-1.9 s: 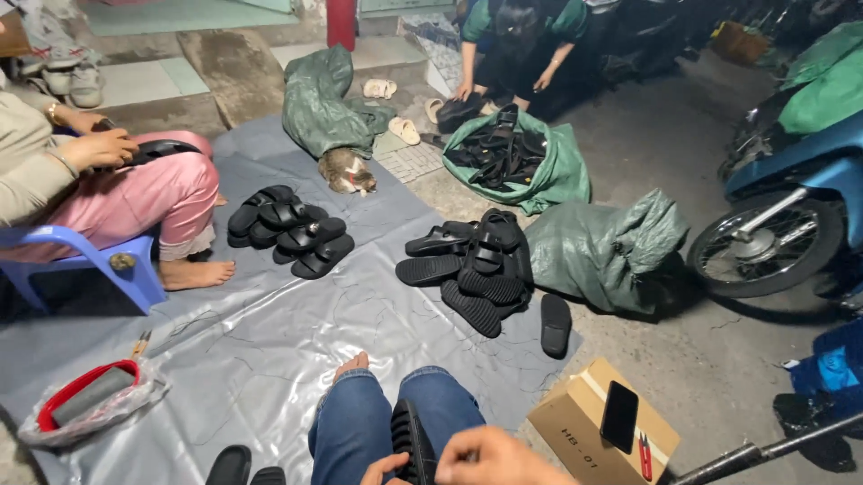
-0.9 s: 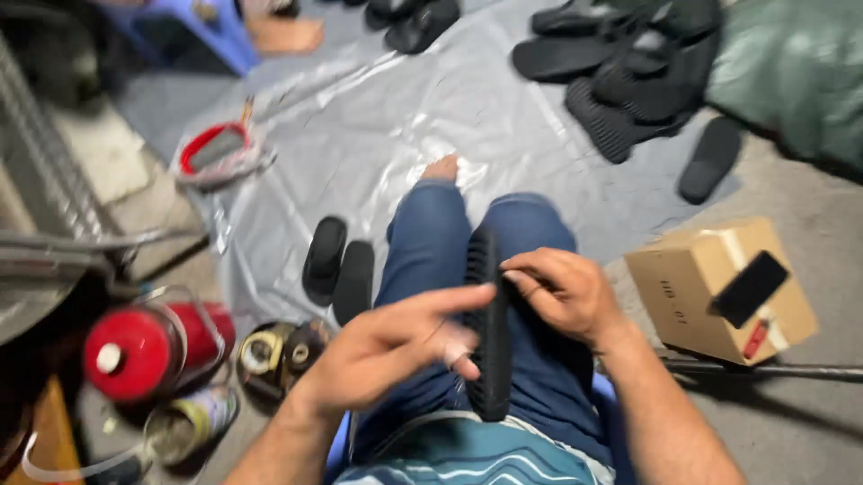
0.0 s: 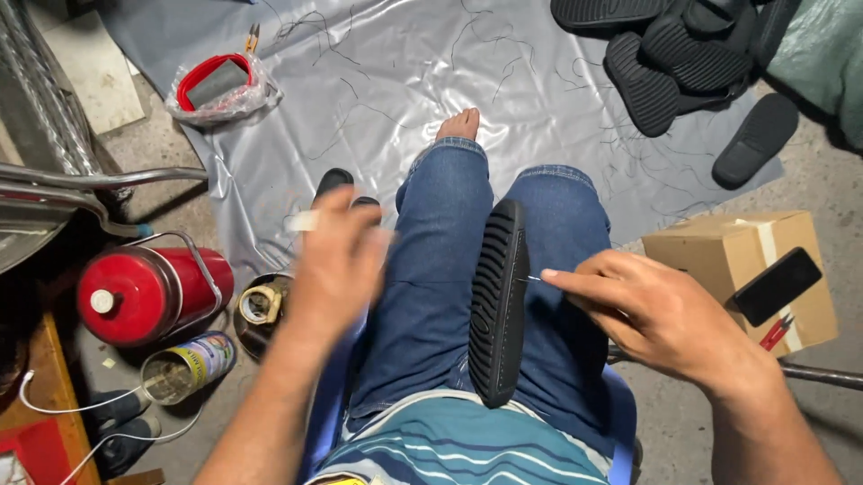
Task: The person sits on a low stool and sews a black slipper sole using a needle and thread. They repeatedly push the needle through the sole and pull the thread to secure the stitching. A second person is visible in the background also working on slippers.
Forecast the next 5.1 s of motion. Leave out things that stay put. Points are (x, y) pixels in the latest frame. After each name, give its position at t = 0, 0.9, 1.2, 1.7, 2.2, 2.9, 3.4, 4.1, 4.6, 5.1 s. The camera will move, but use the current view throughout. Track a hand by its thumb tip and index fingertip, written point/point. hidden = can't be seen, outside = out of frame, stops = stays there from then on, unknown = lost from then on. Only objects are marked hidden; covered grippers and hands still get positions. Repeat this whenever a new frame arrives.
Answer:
sewing needle awl: (537, 279) (526, 275) (522, 275) (509, 272) hidden hidden (532, 277) (536, 270) (539, 265) (543, 260)
left hand: (385, 239)/(381, 220) (505, 310)/(504, 282) (507, 313)/(509, 285) (502, 308)/(507, 283) (501, 302)/(515, 298) (521, 301)/(534, 250) (508, 280)/(516, 269) (484, 299)/(496, 266) (504, 317)/(504, 259) (384, 235)/(397, 241)
right hand: (589, 312)/(545, 279) (564, 297)/(523, 269) (553, 287)/(525, 270) (526, 281)/(523, 270) (545, 297)/(528, 270) (621, 306)/(574, 265) (548, 284)/(537, 283) (557, 297)/(554, 260) (537, 267)/(534, 261) (572, 298)/(549, 262)

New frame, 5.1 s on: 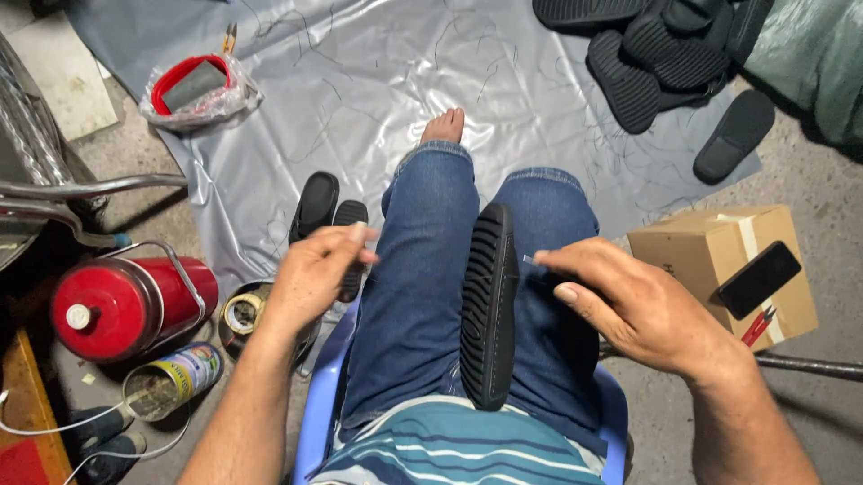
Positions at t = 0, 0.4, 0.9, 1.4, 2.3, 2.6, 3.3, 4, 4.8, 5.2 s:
sewing needle awl: (531, 260) (517, 271) (516, 269) hidden hidden hidden hidden hidden hidden (519, 287)
left hand: (370, 239)/(383, 243) (487, 297)/(480, 251) (497, 300)/(492, 273) (489, 299)/(485, 291) (487, 283)/(498, 271) (488, 288)/(510, 239) (485, 268)/(509, 214) (481, 273)/(501, 216) (515, 290)/(528, 252) (501, 288)/(508, 278)
right hand: (561, 297)/(538, 262) (559, 285)/(514, 263) (560, 290)/(513, 262) (540, 273)/(519, 261) (553, 283)/(524, 270) (542, 281)/(521, 268) (540, 283)/(518, 266) (545, 284)/(515, 263) (597, 301)/(552, 265) (529, 292)/(522, 286)

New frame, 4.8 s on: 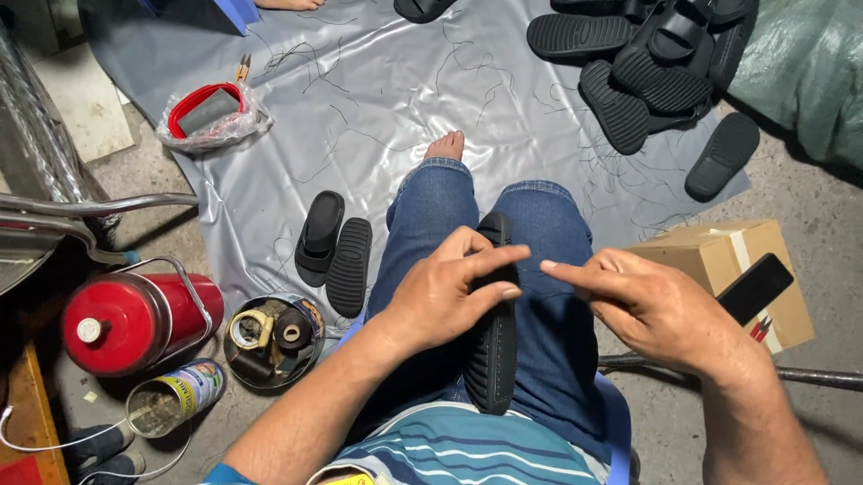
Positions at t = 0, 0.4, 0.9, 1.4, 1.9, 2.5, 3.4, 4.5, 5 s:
sewing needle awl: hidden (515, 288) (648, 257) (558, 255) (537, 255) (516, 263) hidden hidden hidden
left hand: (512, 291)/(523, 256) (498, 290)/(505, 280) (493, 314)/(504, 298) (470, 345)/(489, 363) (473, 294)/(497, 262) (457, 269)/(452, 245) (495, 296)/(493, 275) (475, 271)/(488, 237) (503, 285)/(517, 240)
right hand: (588, 300)/(545, 267) (524, 293)/(518, 287) (602, 266)/(596, 254) (534, 257)/(527, 249) (519, 257)/(517, 250) (562, 282)/(520, 260) (543, 280)/(511, 258) (532, 276)/(510, 262) (618, 282)/(567, 241)

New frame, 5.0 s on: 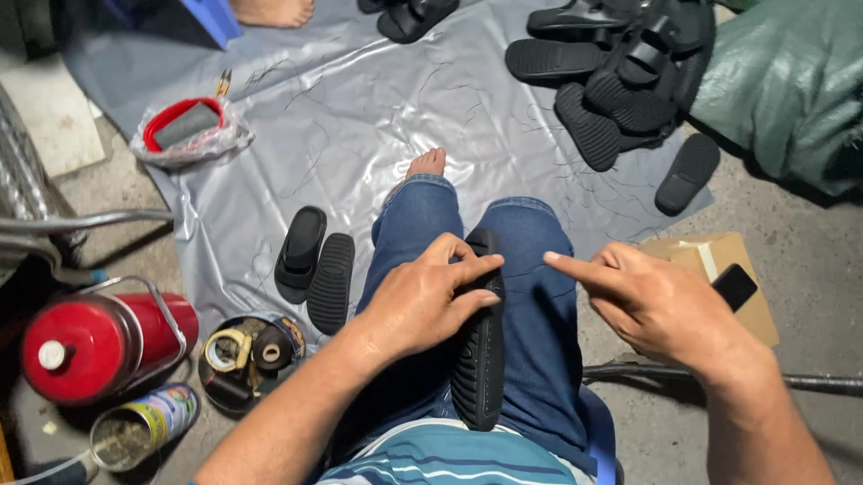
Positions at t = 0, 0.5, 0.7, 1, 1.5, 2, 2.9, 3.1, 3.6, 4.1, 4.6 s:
black slipper with ribbed sole: (479, 330) (501, 338) (488, 337) (492, 333) (496, 334) (486, 330) (514, 325) (514, 325) (485, 323) (481, 322) (475, 319)
sewing needle awl: hidden hidden (508, 279) (496, 285) (511, 276) (525, 266) hidden hidden (504, 274) (501, 274) hidden
left hand: (490, 302)/(503, 258) (489, 281)/(497, 280) (456, 285)/(460, 289) (467, 317)/(474, 313) (466, 307)/(478, 280) (460, 357)/(474, 365) (334, 242)/(345, 231) (322, 251)/(317, 232) (489, 307)/(480, 276) (485, 306)/(480, 273) (481, 306)/(483, 281)
right hand: (600, 298)/(551, 258) (509, 285)/(499, 260) (509, 292)/(532, 302) (512, 299)/(517, 296) (575, 261)/(576, 231) (508, 269)/(502, 263) (541, 322)/(533, 316) (579, 316)/(556, 294) (541, 284)/(507, 271) (546, 281)/(498, 267) (526, 282)/(494, 265)

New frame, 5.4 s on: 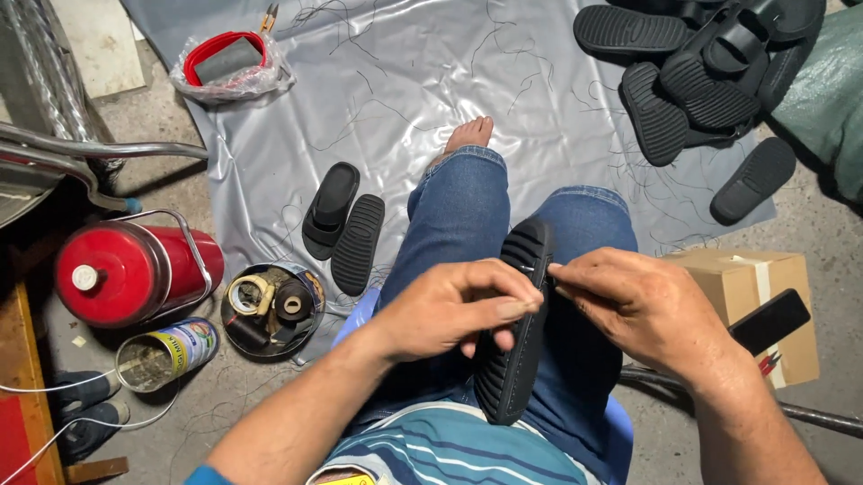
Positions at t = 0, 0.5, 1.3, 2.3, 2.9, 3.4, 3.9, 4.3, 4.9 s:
black slipper with ribbed sole: (514, 321) (520, 325) (535, 329) (546, 336) (531, 327) (526, 322) (526, 323) (524, 321) (515, 320)
sewing needle awl: hidden hidden hidden hidden (586, 263) (574, 267) (562, 270) (554, 266) hidden
left hand: (517, 305)/(529, 305) (504, 289)/(562, 253) (537, 284)/(543, 274) (507, 293)/(524, 256) (530, 329)/(539, 266) (392, 218)/(397, 254) (535, 302)/(531, 265) (533, 297)/(535, 270) (523, 299)/(526, 273)
right hand: (567, 299)/(551, 272) (589, 312)/(555, 273) (572, 289)/(562, 293) (577, 292)/(573, 275) (562, 260)/(560, 257) (609, 293)/(579, 257) (600, 282)/(555, 260) (593, 283)/(552, 257) (575, 275)/(546, 257)

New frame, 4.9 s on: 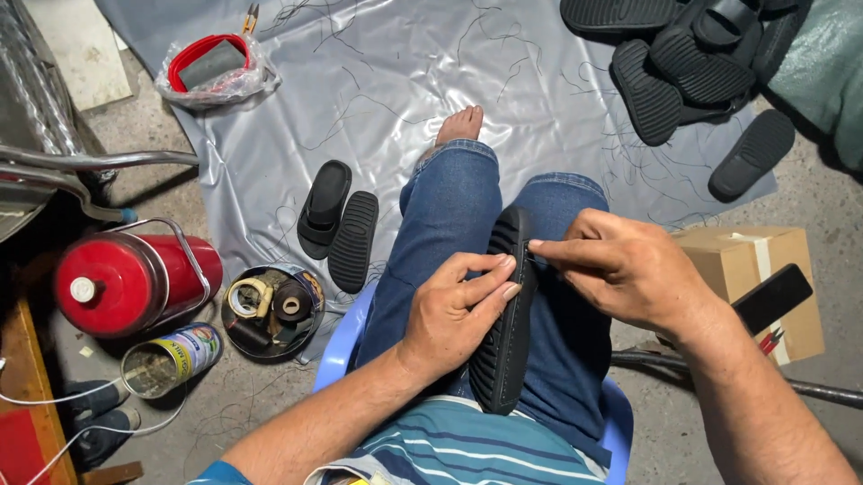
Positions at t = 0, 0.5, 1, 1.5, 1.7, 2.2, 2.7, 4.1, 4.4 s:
black slipper with ribbed sole: (503, 311) (517, 321) (530, 309) (519, 317) (511, 311) (512, 309) (514, 315) (521, 310) (519, 306)
sewing needle awl: hidden hidden hidden hidden (526, 245) hidden hidden hidden (585, 235)
left hand: (511, 289)/(513, 263) (482, 285)/(494, 270) (469, 284)/(483, 287) (491, 240)/(481, 209) (493, 251)/(484, 217) (523, 249)/(555, 223) (547, 263)/(557, 222) (492, 270)/(501, 249) (496, 332)/(530, 321)
right hand: (563, 263)/(532, 247) (550, 268)/(536, 253) (547, 268)/(534, 250) (557, 269)/(536, 248) (552, 267)/(535, 250) (627, 272)/(584, 224) (625, 280)/(580, 242) (577, 261)/(574, 237) (559, 234)/(554, 227)

